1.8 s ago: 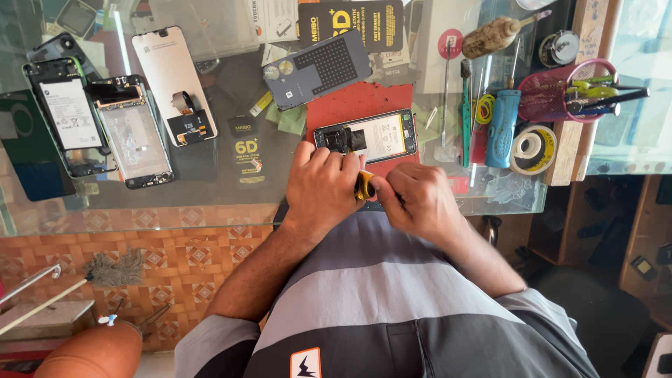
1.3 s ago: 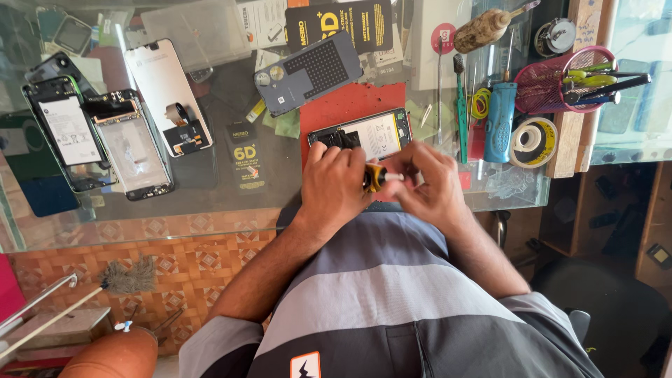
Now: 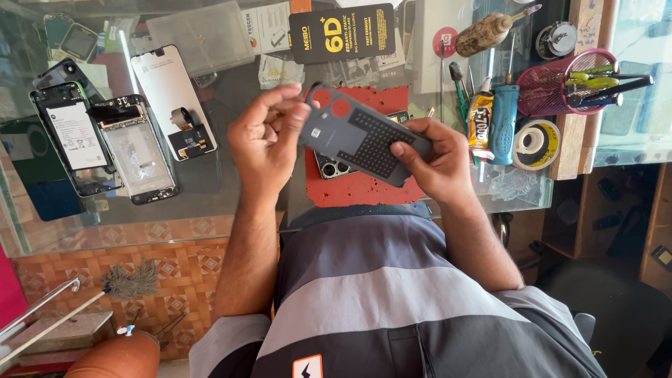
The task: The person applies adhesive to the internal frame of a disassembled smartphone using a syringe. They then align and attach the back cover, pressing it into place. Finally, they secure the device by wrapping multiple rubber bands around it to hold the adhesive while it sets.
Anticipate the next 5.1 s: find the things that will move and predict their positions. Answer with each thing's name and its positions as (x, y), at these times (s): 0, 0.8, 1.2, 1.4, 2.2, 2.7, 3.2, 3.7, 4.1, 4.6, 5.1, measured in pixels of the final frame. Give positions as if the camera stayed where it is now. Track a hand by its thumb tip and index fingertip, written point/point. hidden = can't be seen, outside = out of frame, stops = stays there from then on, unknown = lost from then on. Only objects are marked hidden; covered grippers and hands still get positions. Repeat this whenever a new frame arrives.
phone back cover, pale yellow with gray inside: (364, 134) (370, 162) (366, 162) (370, 160) stops
left hand: (304, 105)/(296, 88) (284, 121)/(305, 128) (317, 136)/(308, 106) (322, 144)/(304, 109) (315, 137)/(304, 117) (318, 137)/(310, 120) (328, 142)/(308, 119) (320, 142)/(322, 124) (319, 132)/(324, 133) (323, 140)/(328, 139) (326, 140)/(326, 136)
right hand: (395, 145)/(397, 128) (400, 186)/(364, 145) (396, 184)/(357, 143) (404, 163)/(358, 145) (400, 167)/(360, 145) (397, 167)/(363, 149) (393, 164)/(357, 146) (403, 167)/(365, 144) (398, 172)/(365, 148) (401, 171)/(369, 144) (398, 171)/(369, 144)

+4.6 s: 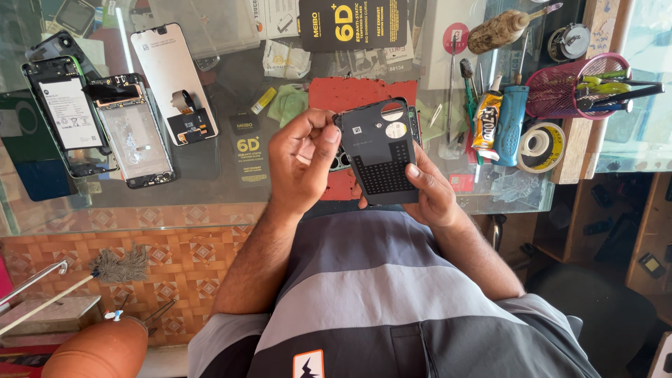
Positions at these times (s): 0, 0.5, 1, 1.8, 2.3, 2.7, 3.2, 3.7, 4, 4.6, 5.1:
phone back cover, pale yellow with gray inside: (381, 152) (379, 153) (376, 156) (384, 129) (365, 138) (364, 135) (365, 135) (364, 135) (367, 133) stops
smartphone with black screen: (371, 141) (371, 141) (371, 141) (371, 141) (371, 141) (371, 141) (371, 141) (371, 141) (371, 141) (376, 109) (385, 110)
left hand: (335, 132)/(340, 131) (338, 133)/(337, 128) (336, 134)/(336, 130) (273, 115)/(266, 89) (335, 169)/(301, 118) (333, 169)/(305, 116) (327, 159)/(316, 121) (324, 159)/(322, 123) (330, 162)/(330, 121) (369, 162)/(378, 121) (369, 155)/(382, 122)
right hand: (413, 168)/(381, 139) (408, 168)/(379, 139) (405, 173)/(378, 142) (392, 166)/(387, 125) (379, 167)/(361, 139) (378, 163)/(358, 138) (378, 163)/(357, 138) (377, 163)/(357, 138) (372, 161)/(355, 138) (423, 139)/(419, 131) (400, 152)/(396, 127)

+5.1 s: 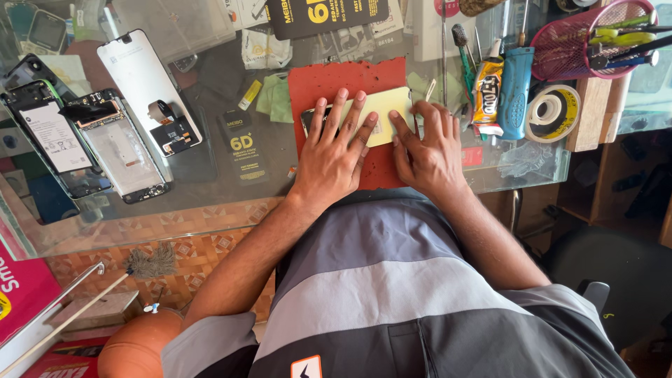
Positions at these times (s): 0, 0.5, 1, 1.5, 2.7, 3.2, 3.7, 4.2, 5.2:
yellow T-7000 glue tube: (487, 94) (487, 94) (487, 94) (487, 94) (487, 94) (540, 65) (508, 81) (399, 135) (373, 191)
small white glue cap: (496, 48) (496, 48) (496, 48) (496, 48) (496, 48) (553, 21) (501, 30) (362, 85) (354, 98)
phone back cover, pale yellow with gray inside: (362, 120) (364, 119) (367, 112) (373, 107) hidden hidden hidden hidden hidden
smartphone with black screen: (358, 121) (366, 129) (367, 137) (364, 134) (337, 138) (282, 160) (288, 171) (325, 154) (351, 186)
blue-handled screwdriver: (516, 92) (516, 92) (516, 92) (516, 92) (516, 92) (515, 99) (533, 88) (426, 124) (422, 173)
screwdriver with thick worn tan handle: (480, 4) (480, 4) (480, 4) (480, 4) (480, 4) (480, 4) (497, 1) (438, 10) (438, 10)
left hand: (366, 147)/(376, 111) (358, 148)/(363, 115) (351, 129)/(365, 105) (362, 120)/(363, 97) (329, 126)/(328, 98) (274, 150)/(277, 130) (283, 155)/(288, 135) (316, 136)/(321, 113) (355, 149)/(362, 106)
right hand: (399, 141)/(392, 115) (392, 149)/(387, 121) (406, 129)/(383, 115) (398, 129)/(388, 118) (470, 136)/(521, 79) (520, 92)/(542, 66) (488, 114)/(515, 77) (399, 154)/(391, 106) (491, 75)/(494, 64)

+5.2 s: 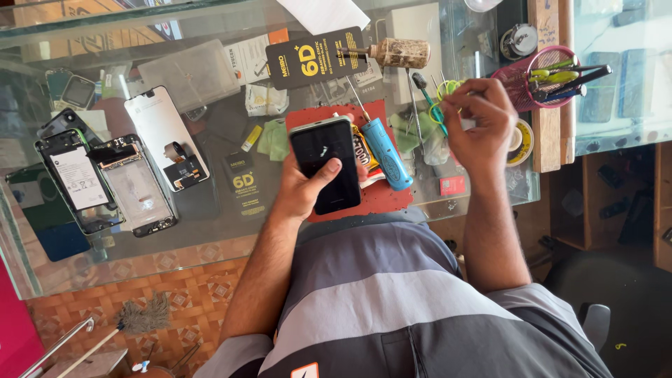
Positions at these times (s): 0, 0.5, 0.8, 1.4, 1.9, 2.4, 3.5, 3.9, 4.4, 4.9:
smartphone with black screen: (327, 165) (350, 173) (321, 187) (356, 179) (356, 185) (366, 185) (356, 198) (342, 183) (314, 155) (341, 170)
green rubber band: (438, 111) (385, 138) (369, 177) (406, 147) (418, 117) (370, 189) (378, 190) (356, 164) (299, 120) (340, 140)
left hand: (340, 162)/(344, 129) (359, 169)/(368, 160) (319, 181)/(345, 171) (335, 167)/(377, 152) (331, 161)/(378, 168) (377, 190)/(381, 174) (368, 186)/(372, 209) (323, 150)/(365, 168) (301, 150)/(328, 126) (336, 187)/(373, 149)
right hand: (449, 103)/(449, 94) (389, 146)/(389, 143) (396, 171)/(391, 179) (382, 176)/(403, 120) (418, 113)/(413, 113) (370, 223)/(379, 166) (377, 202)/(369, 178) (425, 124)/(414, 119) (440, 132)/(443, 120) (414, 145)/(411, 150)

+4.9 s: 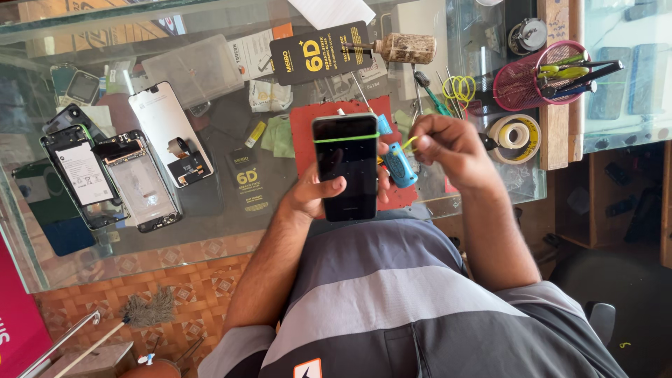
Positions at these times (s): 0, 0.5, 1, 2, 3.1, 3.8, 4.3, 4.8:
smartphone with black screen: (346, 168) (304, 176) (345, 185) (361, 184) (323, 161) (372, 200) (357, 182) (359, 180)
green rubber band: (345, 138) (299, 153) (345, 153) (365, 156) (315, 119) (351, 137) (372, 148) (370, 137)
yellow rubber band: (408, 143) (403, 156) (435, 150) (405, 146) (394, 142) (378, 197) (364, 169) (362, 164)
left hand: (341, 185)/(380, 146) (294, 194)/(334, 161) (338, 175)/(379, 162) (355, 185)/(374, 181) (291, 149)/(347, 144) (381, 207)/(371, 220) (331, 149)/(380, 169) (327, 146)/(382, 163)
right hand: (421, 141)/(418, 147) (563, 142)/(517, 146) (401, 169)/(423, 134) (390, 158)/(393, 141) (558, 147)/(548, 126) (382, 229)/(369, 178) (420, 164)/(421, 139) (392, 182)/(399, 175)

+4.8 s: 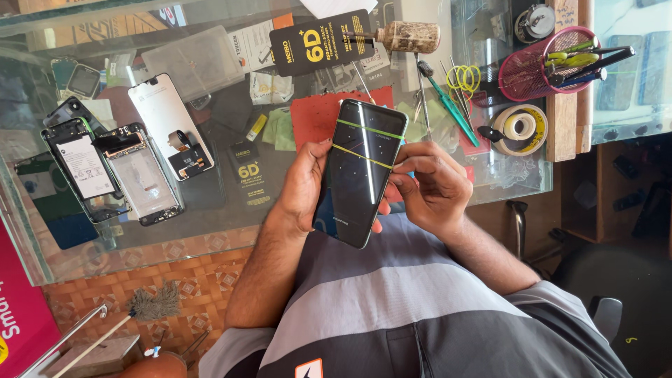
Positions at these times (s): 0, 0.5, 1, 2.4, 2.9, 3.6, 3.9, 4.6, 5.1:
smartphone with black screen: (359, 173) (362, 166) (321, 140) (300, 168) (317, 192) (379, 195) (346, 183) (370, 197) (349, 184)
green rubber band: (370, 129) (370, 119) (313, 103) (281, 146) (271, 194) (328, 209) (351, 215) (346, 224) (329, 219)
yellow rubber band: (362, 156) (364, 150) (321, 132) (297, 166) (306, 193) (338, 200) (352, 203) (358, 214) (339, 205)
yellow-green rubber band: hidden hidden hidden (413, 142) (385, 176) (386, 176) (373, 163) (399, 189) (367, 166)
left hand: (326, 139)/(383, 155) (326, 135)/(389, 146) (260, 131)/(342, 114) (300, 182)/(335, 156) (320, 208)/(317, 168) (404, 211)/(401, 179) (300, 171)/(367, 151) (362, 182)/(373, 207) (332, 149)/(376, 169)
right hand: (393, 175)/(400, 167) (405, 163)/(408, 151) (469, 88)/(475, 80) (495, 155)/(479, 144) (369, 195)/(370, 177) (398, 201)/(395, 186) (440, 154)/(434, 157) (388, 225)/(381, 155) (433, 125)/(421, 120)

